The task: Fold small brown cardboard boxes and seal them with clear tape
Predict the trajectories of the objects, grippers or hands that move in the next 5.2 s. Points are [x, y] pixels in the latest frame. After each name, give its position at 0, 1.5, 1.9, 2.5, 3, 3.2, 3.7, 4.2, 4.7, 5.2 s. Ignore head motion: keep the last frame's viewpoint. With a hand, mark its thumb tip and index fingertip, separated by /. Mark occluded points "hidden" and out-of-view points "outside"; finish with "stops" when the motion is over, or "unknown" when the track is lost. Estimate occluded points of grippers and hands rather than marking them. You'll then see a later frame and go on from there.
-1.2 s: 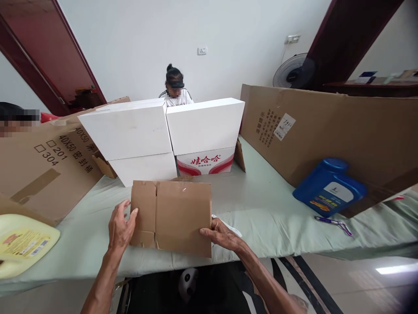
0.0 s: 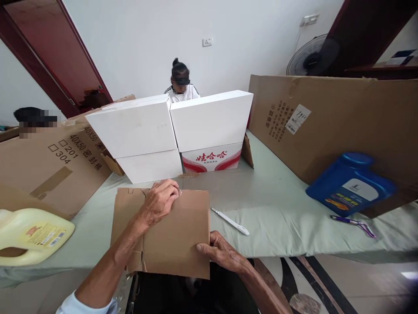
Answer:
flattened brown cardboard box: [162, 231] [263, 199] [313, 183] [275, 141] [253, 147] [253, 146] [264, 140] stops
white utility knife: [231, 222] [231, 222] [231, 222] [231, 222] [231, 222] [231, 222] [231, 222] [231, 222] [195, 211] [187, 205]
left hand: [176, 191]/[177, 199] [177, 195]/[176, 191] [177, 194]/[174, 198] [176, 200]/[176, 197] [176, 201]/[175, 197] [176, 201]/[176, 197] [177, 199]/[178, 199] [181, 199]/[178, 197] [182, 206]/[180, 208] [141, 223]/[144, 227]
right hand: [199, 246]/[194, 255] [275, 237]/[287, 260] [310, 228]/[316, 254] [273, 165]/[277, 167] [253, 163]/[257, 159] [253, 164]/[257, 160] [258, 167]/[260, 165] [229, 212]/[233, 212] [209, 210]/[214, 213] [200, 207]/[202, 207]

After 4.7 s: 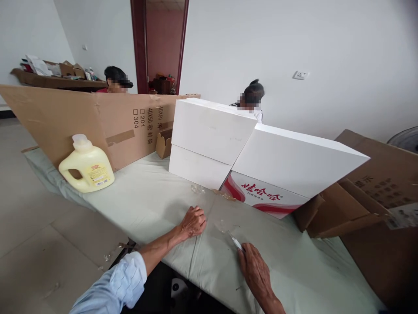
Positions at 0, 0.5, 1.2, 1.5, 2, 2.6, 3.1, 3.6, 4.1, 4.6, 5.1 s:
small brown cardboard box: [164, 143] [164, 143] [164, 145] [154, 159] [166, 254] [197, 252] [200, 237] [204, 231] [201, 228] stops
white utility knife: [240, 248] [228, 235] [228, 233] [229, 232] [238, 239] [246, 250] [246, 250] [244, 244] [219, 229] [208, 224] [210, 226]
left hand: [205, 222]/[202, 222] [162, 213]/[163, 218] [168, 146]/[164, 142] [150, 166]/[146, 165] [142, 214]/[136, 212] [169, 217]/[163, 220] [174, 243]/[176, 203] [180, 242]/[179, 206] stops
right hand: [239, 248]/[240, 254] [227, 237]/[228, 237] [228, 236]/[229, 236] [228, 235]/[229, 237] [238, 243]/[239, 236] [220, 274]/[225, 239] [217, 260]/[217, 239] [247, 244]/[246, 252] [226, 230]/[229, 241] [215, 226]/[220, 237] [215, 226]/[224, 238]

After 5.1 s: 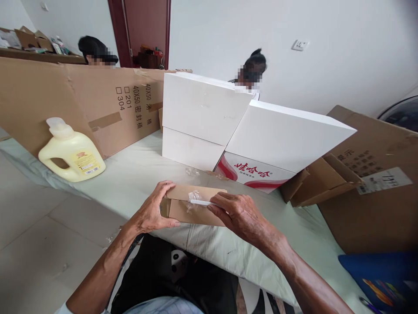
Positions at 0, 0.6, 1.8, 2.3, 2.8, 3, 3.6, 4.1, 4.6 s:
white utility knife: [204, 203] [208, 190] [229, 183] [231, 188] [229, 189] [226, 190] [213, 197] [204, 193] [207, 191]
left hand: [178, 221]/[176, 185] [192, 198]/[189, 184] [189, 146]/[176, 153] [182, 150]/[185, 151] [181, 147]/[175, 156] [177, 150]/[180, 152] [176, 174]/[175, 178] [169, 161]/[176, 159] [171, 154]/[180, 152]
right hand: [210, 202]/[218, 213] [215, 193]/[215, 205] [238, 191]/[237, 206] [240, 195]/[236, 210] [239, 196]/[235, 211] [236, 196]/[237, 213] [220, 198]/[224, 211] [212, 193]/[219, 204] [214, 193]/[220, 204]

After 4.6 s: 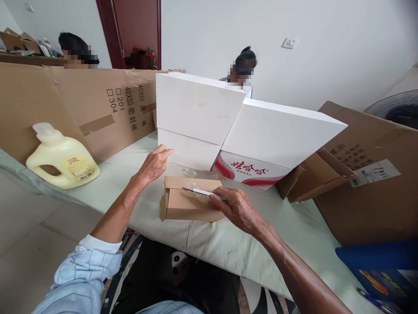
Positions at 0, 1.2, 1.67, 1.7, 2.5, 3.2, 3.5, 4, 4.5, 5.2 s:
small brown cardboard box: [192, 200] [192, 201] [192, 201] [192, 201] [195, 202] [202, 199] [204, 198] [204, 201] [194, 211] [200, 212]
white utility knife: [203, 193] [201, 194] [198, 192] [198, 192] [205, 192] [234, 196] [278, 201] [256, 231] [266, 242] [266, 242]
scrap of clear tape: hidden hidden hidden hidden hidden hidden [208, 196] [208, 196] [207, 203] [205, 212]
left hand: [166, 156]/[176, 153] [173, 201]/[166, 192] [173, 202]/[163, 201] [173, 202]/[163, 201] [173, 202]/[164, 200] [178, 213]/[175, 195] [180, 205]/[177, 188] [183, 209]/[180, 188] [179, 206]/[177, 192] [206, 212]/[210, 216]
right hand: [211, 194]/[217, 205] [209, 194]/[213, 204] [206, 192]/[214, 204] [206, 192]/[214, 204] [211, 187]/[223, 199] [238, 193]/[249, 204] [277, 206]/[276, 213] [258, 226]/[256, 223] [218, 209]/[216, 211] [221, 210]/[218, 214]

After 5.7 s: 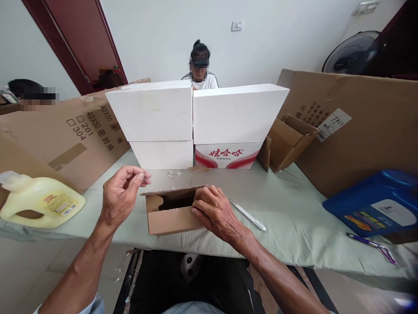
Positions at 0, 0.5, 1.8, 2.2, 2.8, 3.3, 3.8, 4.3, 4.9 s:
scrap of clear tape: [146, 179] [153, 178] [166, 181] [174, 177] hidden hidden hidden hidden hidden
left hand: [147, 175]/[148, 179] [153, 177]/[157, 178] [169, 176]/[165, 181] [172, 172]/[169, 181] [173, 151]/[168, 158] [175, 149]/[176, 151] [168, 151]/[174, 144] [156, 173]/[162, 177] [169, 202]/[165, 206]
right hand: [192, 206]/[191, 207] [190, 218]/[187, 206] [193, 219]/[189, 211] [195, 203]/[191, 195] [196, 204]/[192, 196] [196, 207]/[192, 197] [195, 211]/[191, 200] [193, 214]/[192, 205] [200, 230]/[198, 223]

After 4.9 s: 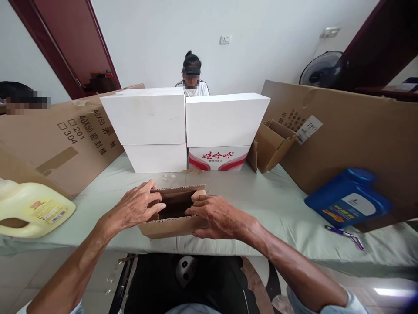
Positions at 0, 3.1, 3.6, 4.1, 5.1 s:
small brown cardboard box: [173, 214] hidden [260, 147] stops
white utility knife: [240, 213] [240, 213] [240, 213] [225, 198] [187, 199]
left hand: [164, 201]/[160, 206] [160, 212]/[159, 213] [157, 210]/[158, 211] [156, 211]/[156, 204] [167, 173]/[166, 169]

